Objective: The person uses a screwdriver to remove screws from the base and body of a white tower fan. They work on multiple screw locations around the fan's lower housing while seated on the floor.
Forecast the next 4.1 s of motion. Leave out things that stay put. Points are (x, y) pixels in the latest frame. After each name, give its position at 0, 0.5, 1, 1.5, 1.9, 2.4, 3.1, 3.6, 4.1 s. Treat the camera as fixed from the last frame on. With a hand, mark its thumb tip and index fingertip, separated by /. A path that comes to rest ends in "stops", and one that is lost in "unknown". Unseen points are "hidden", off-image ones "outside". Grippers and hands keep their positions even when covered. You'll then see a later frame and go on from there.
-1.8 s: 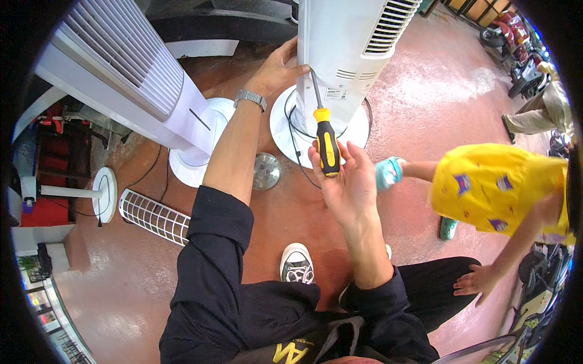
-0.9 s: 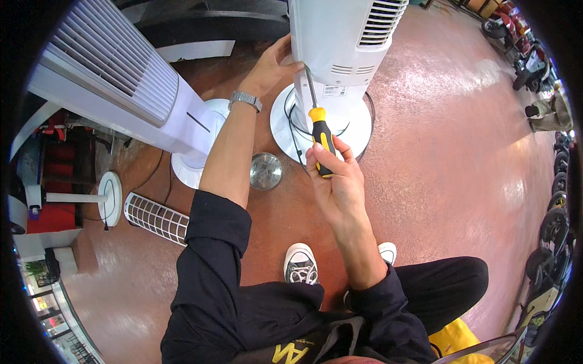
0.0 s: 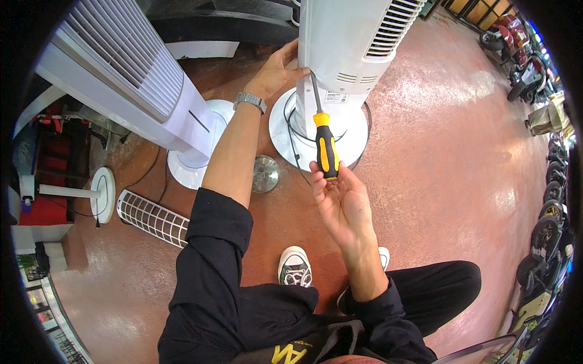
yellow and black screwdriver: (323, 128) (322, 128) (324, 130) (324, 129) (325, 139) (323, 153) (323, 163) (331, 158) (323, 127)
left hand: (312, 73)/(302, 41) (313, 73)/(304, 41) (313, 74)/(303, 42) (314, 74)/(304, 41) (314, 73)/(306, 41) (317, 76)/(308, 41) (315, 71)/(315, 48) (310, 40)/(320, 40) (314, 67)/(308, 42)
right hand: (339, 164)/(323, 158) (342, 163)/(325, 159) (342, 163)/(325, 158) (338, 162)/(332, 157) (341, 165)/(333, 164) (341, 183)/(331, 181) (342, 196)/(327, 191) (354, 188)/(335, 177) (342, 153)/(330, 147)

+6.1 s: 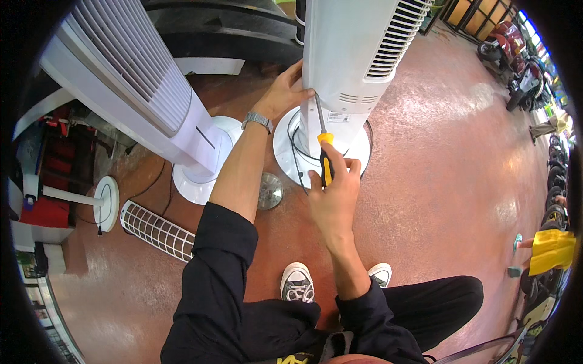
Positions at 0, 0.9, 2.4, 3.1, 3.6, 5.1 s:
yellow and black screwdriver: (326, 144) (327, 143) (330, 164) (327, 141) (325, 139) (345, 169)
left hand: (317, 94)/(308, 61) (318, 92)/(307, 58) (323, 104)/(331, 109) (303, 75)/(312, 82) (309, 25)/(333, 27) (314, 34)/(336, 39)
right hand: (320, 173)/(333, 144) (327, 178)/(338, 165) (315, 209)/(322, 214) (348, 161)/(329, 151) (326, 157)/(332, 135) (348, 197)/(356, 173)

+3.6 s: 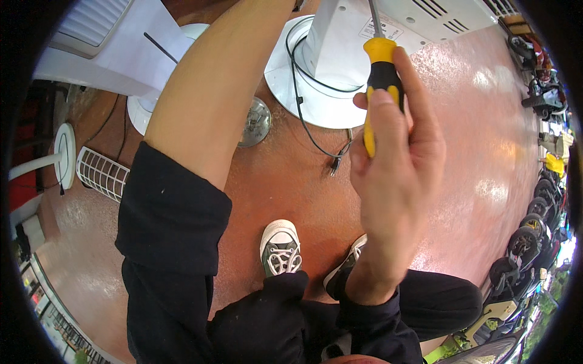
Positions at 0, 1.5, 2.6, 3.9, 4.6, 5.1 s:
yellow and black screwdriver: (382, 62) (405, 126) (383, 72) (389, 77) (385, 129) (387, 78)
right hand: (383, 96)/(390, 58) (401, 175)/(424, 139) (389, 106)/(397, 74) (423, 102)/(380, 70) (418, 166)/(385, 124) (417, 115)/(393, 77)

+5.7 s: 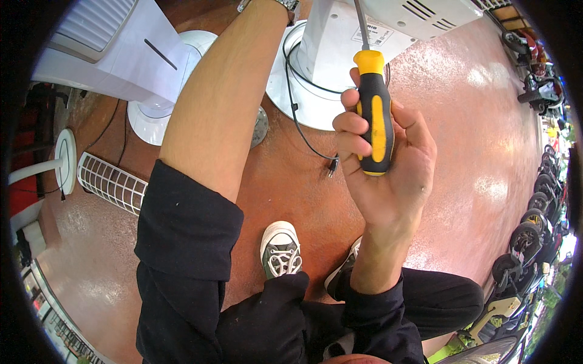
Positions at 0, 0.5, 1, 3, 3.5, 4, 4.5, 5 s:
yellow and black screwdriver: (371, 75) (384, 71) (364, 62) (334, 124) (333, 138) (355, 136) (377, 126) (357, 64)
right hand: (401, 102)/(359, 78) (413, 94)/(374, 72) (407, 76)/(364, 59) (321, 165)/(322, 142) (325, 178)/(321, 154) (363, 161)/(343, 140) (392, 151)/(359, 135) (379, 82)/(351, 67)

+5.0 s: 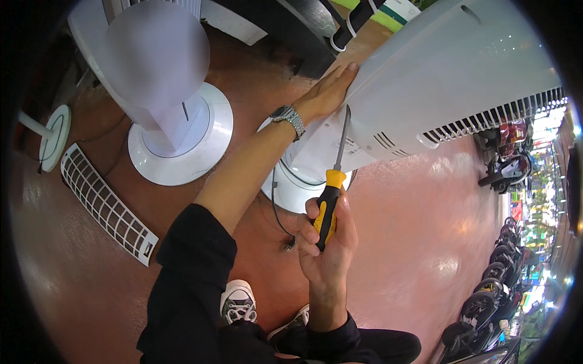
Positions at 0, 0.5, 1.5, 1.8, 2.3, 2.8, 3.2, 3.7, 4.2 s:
left hand: (354, 64)/(355, 71) (350, 66)/(352, 83) stops
right hand: (347, 197)/(331, 181) (340, 198)/(347, 175) (342, 204)/(335, 192) (348, 202)/(336, 175) (330, 210)/(352, 179) (337, 212)/(349, 182) (331, 205)/(348, 177) (346, 196)/(321, 179) (353, 199)/(328, 176)

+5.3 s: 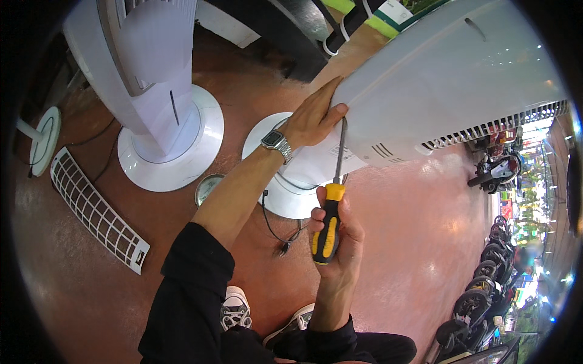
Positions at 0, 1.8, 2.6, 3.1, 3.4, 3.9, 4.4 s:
yellow and black screwdriver: (334, 192) (330, 197) (333, 194) (339, 196) (331, 195) (322, 190) (322, 187)
left hand: (345, 107)/(338, 78) (346, 110)/(338, 79) (345, 107)/(336, 76) (340, 115)/(336, 75) (338, 115)/(335, 76) (322, 107)/(323, 77) (336, 139)/(329, 151)
right hand: (348, 200)/(332, 190) (353, 210)/(323, 192) (340, 215)/(336, 193) (338, 224)/(351, 201) (339, 210)/(323, 193) (321, 199)/(326, 179) (314, 193)/(327, 179)

